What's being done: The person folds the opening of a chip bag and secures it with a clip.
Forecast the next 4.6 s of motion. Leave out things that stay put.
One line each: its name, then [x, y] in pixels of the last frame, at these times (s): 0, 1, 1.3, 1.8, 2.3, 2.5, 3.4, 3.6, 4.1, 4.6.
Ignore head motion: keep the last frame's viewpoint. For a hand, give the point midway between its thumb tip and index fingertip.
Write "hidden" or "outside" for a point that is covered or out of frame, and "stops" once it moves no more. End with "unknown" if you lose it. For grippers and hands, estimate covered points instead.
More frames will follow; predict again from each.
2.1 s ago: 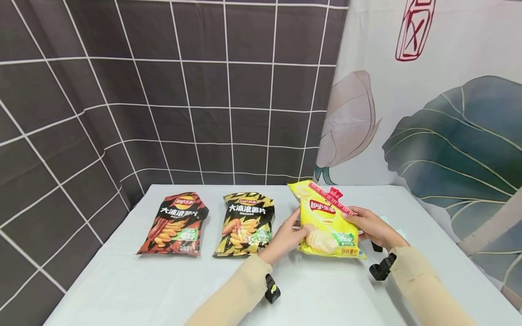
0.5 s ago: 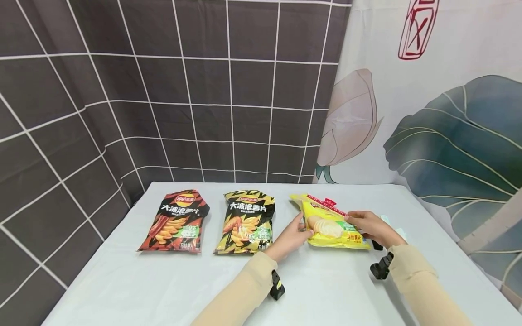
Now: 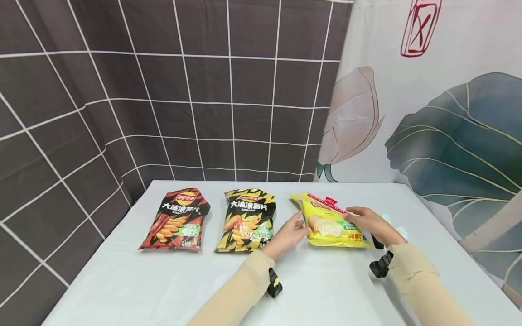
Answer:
left hand: [310, 220] [282, 202] [265, 201] [238, 203] [232, 208] unknown
right hand: [350, 213] [333, 183] [321, 185] [302, 192] [289, 205] [286, 209] [275, 218] [274, 219] [275, 221] [281, 224]

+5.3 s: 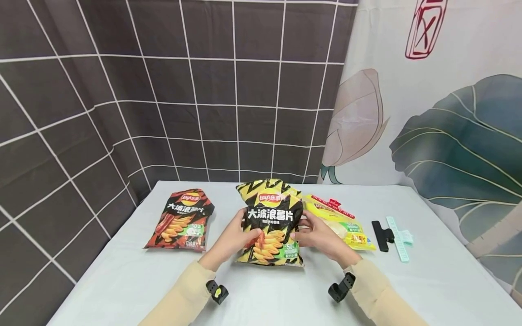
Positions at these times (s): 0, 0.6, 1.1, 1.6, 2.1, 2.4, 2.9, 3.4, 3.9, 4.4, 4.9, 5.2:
black and yellow chip bag: [271, 224] [277, 222] [282, 225] [283, 228] [284, 229] [283, 229] [284, 228] [284, 228] [285, 229] stops
left hand: [258, 219] [265, 220] [272, 224] [276, 228] [272, 224] [268, 220] [260, 201] [266, 192] [284, 192] [294, 192] [295, 195] [295, 199]
right hand: [296, 223] [304, 223] [309, 227] [311, 231] [314, 232] [314, 232] [318, 225] [323, 216] stops

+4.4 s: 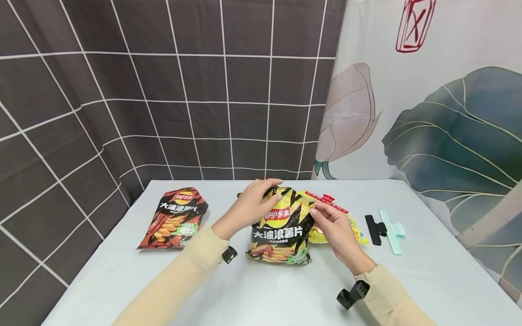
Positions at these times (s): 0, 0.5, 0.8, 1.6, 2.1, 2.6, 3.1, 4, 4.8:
left hand: [286, 189] [288, 192] [287, 196] [284, 202] [281, 207] stops
right hand: [316, 208] [315, 209] [314, 209] [314, 215] [313, 218] [311, 219] [311, 220] [309, 218] [320, 212]

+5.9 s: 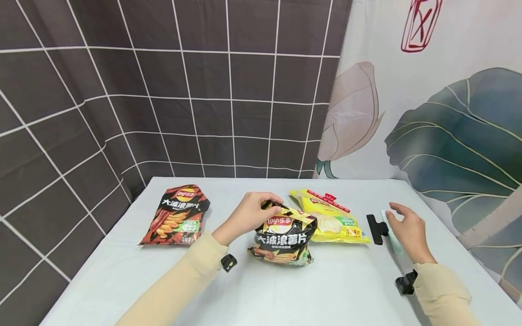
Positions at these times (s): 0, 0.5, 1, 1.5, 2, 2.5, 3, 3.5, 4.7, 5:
mint green bag clip: [392, 232] [392, 232] [393, 232] [393, 233] [394, 234] [395, 236] [393, 227] [378, 216] [334, 210] [325, 210]
right hand: [395, 209] [406, 219] [408, 228] unknown

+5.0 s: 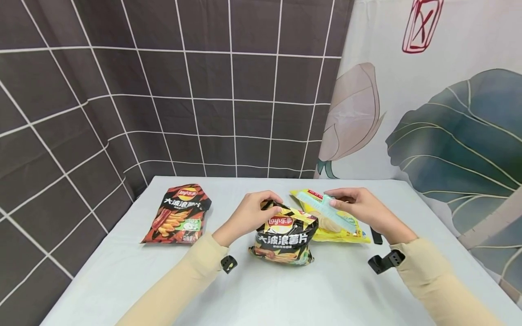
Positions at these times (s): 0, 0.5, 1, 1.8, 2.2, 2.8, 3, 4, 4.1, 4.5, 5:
mint green bag clip: [326, 209] [319, 209] [313, 208] [304, 209] [301, 210] stops
left hand: [286, 208] [285, 205] [284, 202] [284, 202] [286, 204] [285, 207] [285, 207] [283, 208] [282, 207] [278, 204] [261, 195]
right hand: [332, 200] [325, 198] [319, 198] [309, 198] [305, 199] [302, 200] [301, 201] [298, 202] [298, 202] [302, 208] [308, 222]

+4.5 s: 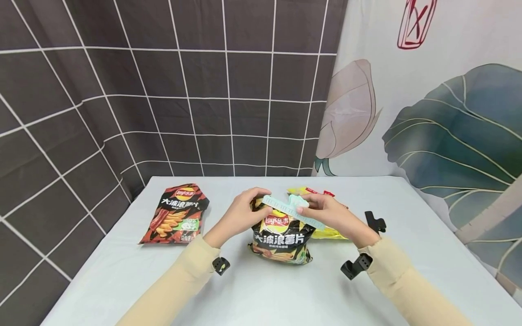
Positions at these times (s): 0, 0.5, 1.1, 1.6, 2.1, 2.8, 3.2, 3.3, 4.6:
black and yellow chip bag: [280, 233] [279, 232] [279, 233] [279, 233] [278, 231] [273, 226] [270, 217] [270, 215] [269, 208]
mint green bag clip: [294, 209] [295, 210] [295, 211] [296, 213] [295, 210] [289, 200] [283, 186] [284, 184] hidden
left hand: [275, 202] [259, 194] [263, 206] [267, 218] [276, 233] [269, 226] [261, 211] [259, 209] [256, 200]
right hand: [299, 206] [305, 219] [307, 225] [304, 234] [303, 231] [295, 225] [294, 211] [295, 208] [295, 194]

